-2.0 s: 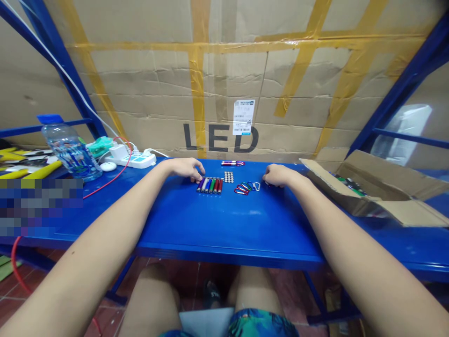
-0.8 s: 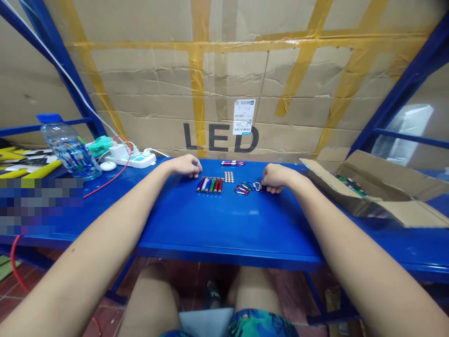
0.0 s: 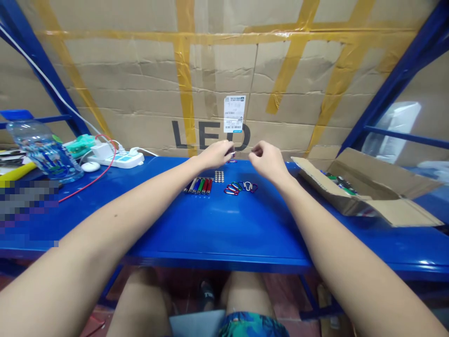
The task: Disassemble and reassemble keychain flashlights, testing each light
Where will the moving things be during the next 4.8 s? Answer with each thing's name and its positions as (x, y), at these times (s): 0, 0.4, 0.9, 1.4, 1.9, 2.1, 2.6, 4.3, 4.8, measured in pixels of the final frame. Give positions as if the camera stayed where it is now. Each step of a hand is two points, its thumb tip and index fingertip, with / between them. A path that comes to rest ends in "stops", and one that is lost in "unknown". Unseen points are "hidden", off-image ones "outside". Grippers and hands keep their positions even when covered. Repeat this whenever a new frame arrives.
red flashlight body: (229, 157) (227, 158) (223, 160) (220, 161) (216, 160) (215, 160) (212, 159) hidden (195, 154)
left hand: (232, 156)/(232, 157) (231, 162)/(231, 161) (226, 166)/(228, 166) (224, 159)/(223, 163) (219, 166)/(219, 169) (217, 167)/(218, 168) (210, 161)/(217, 162) (212, 168)/(221, 170) (198, 159)/(201, 155)
right hand: (252, 155)/(250, 153) (229, 165)/(236, 169) (227, 166)/(230, 171) (232, 160)/(234, 167) (235, 162)/(242, 170) (235, 161)/(241, 170) (235, 160)/(235, 168) (226, 163)/(226, 172) (242, 154)/(239, 165)

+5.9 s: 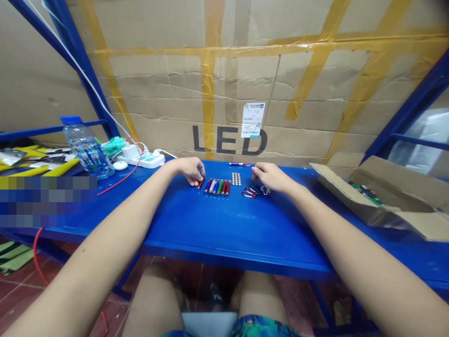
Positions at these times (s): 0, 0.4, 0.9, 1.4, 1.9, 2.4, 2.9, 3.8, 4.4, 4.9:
red carabiner with end cap: (254, 176) (254, 177) (251, 176) (241, 173) (238, 168) (241, 167) (242, 165) (278, 189) stops
left hand: (203, 183)/(205, 179) (206, 184)/(210, 180) (210, 170)/(212, 168) (237, 172)/(241, 171) (236, 169)/(236, 168) (239, 170)/(242, 170) (241, 170)/(244, 169) (204, 174)/(205, 175) (205, 176)/(207, 179) (207, 177)/(209, 179)
right hand: (254, 168)/(254, 178) (252, 169)/(254, 178) (249, 168)/(252, 178) (237, 171)/(246, 178) (238, 171)/(232, 171) (242, 169)/(235, 166) (244, 172)/(240, 169) (277, 190)/(280, 193) (283, 191)/(283, 192) (282, 190)/(278, 188)

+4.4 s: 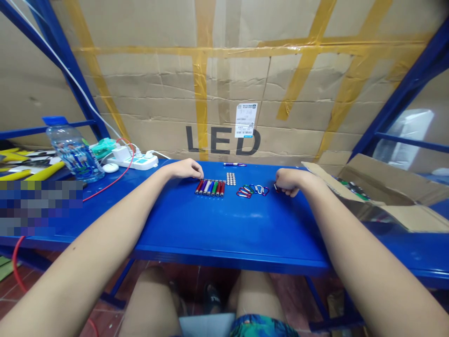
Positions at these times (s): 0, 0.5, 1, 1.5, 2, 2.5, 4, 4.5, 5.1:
purple carabiner with end cap: (241, 165) (241, 165) (241, 165) (241, 165) (241, 165) (241, 165) (244, 169) (242, 166) (250, 161)
left hand: (199, 177)/(202, 180) (201, 178)/(203, 180) (201, 175)/(203, 178) (201, 174)/(203, 177) (211, 162)/(212, 163) (233, 168)/(231, 164) (240, 164)/(242, 162) (237, 163)/(231, 172) (226, 167)/(228, 167)
right hand: (276, 190)/(277, 191) (276, 189)/(272, 187) (276, 190)/(274, 189) (274, 195)/(275, 192) (273, 192)/(276, 190) (275, 191)/(276, 193) (240, 167)/(242, 172) (240, 166)/(244, 169) (250, 161)/(251, 165)

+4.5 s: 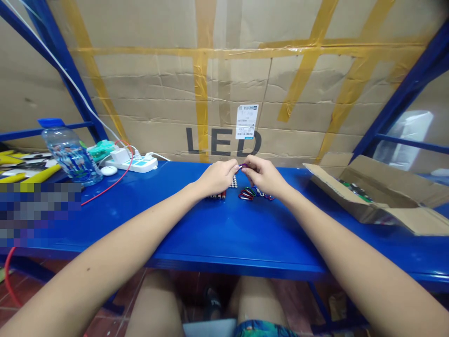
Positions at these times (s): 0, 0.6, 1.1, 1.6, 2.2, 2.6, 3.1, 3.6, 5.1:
purple flashlight body: (236, 169) (231, 164) hidden hidden hidden hidden hidden hidden (185, 184)
purple carabiner with end cap: (243, 168) (252, 162) (252, 162) (249, 165) (238, 168) (238, 170) (238, 172) (237, 171) (246, 166)
left hand: (239, 166)/(233, 175) (227, 168)/(228, 169) (229, 172)/(231, 174) (224, 166)/(229, 170) (226, 168)/(234, 172) (224, 168)/(232, 174) (225, 169)/(232, 174) (224, 170)/(232, 174) (193, 182)/(191, 181)
right hand: (242, 169)/(246, 172) (252, 163)/(253, 167) (253, 163)/(253, 167) (251, 164)/(250, 168) (240, 167)/(240, 171) (240, 167)/(242, 172) (240, 168)/(242, 172) (239, 167)/(242, 172) (247, 165)/(246, 170)

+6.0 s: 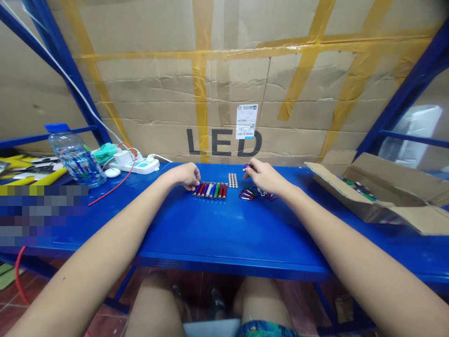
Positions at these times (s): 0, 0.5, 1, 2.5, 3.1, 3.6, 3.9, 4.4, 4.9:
purple carabiner with end cap: (246, 168) (245, 169) (236, 173) (236, 167) (271, 184) (271, 184) (271, 184) (270, 184) (275, 189)
left hand: (198, 185)/(200, 184) (196, 182)/(199, 183) (237, 175)/(238, 173) (230, 172)/(232, 169) (198, 176)/(198, 176) (199, 179)/(201, 182) (201, 180)/(203, 180) (201, 176)/(202, 175) (196, 174)/(197, 176)
right hand: (247, 168)/(248, 172) (246, 168)/(248, 173) (232, 169)/(240, 174) (237, 170)/(230, 164) (272, 179)/(271, 180) stops

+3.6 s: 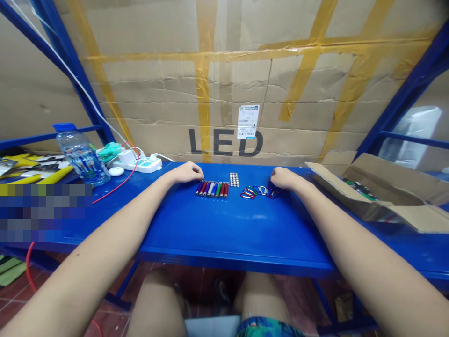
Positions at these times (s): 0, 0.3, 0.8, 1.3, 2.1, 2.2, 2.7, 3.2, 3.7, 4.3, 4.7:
purple carabiner with end cap: (272, 183) (272, 183) (271, 184) (276, 189) (285, 198) (284, 199) (280, 197) stops

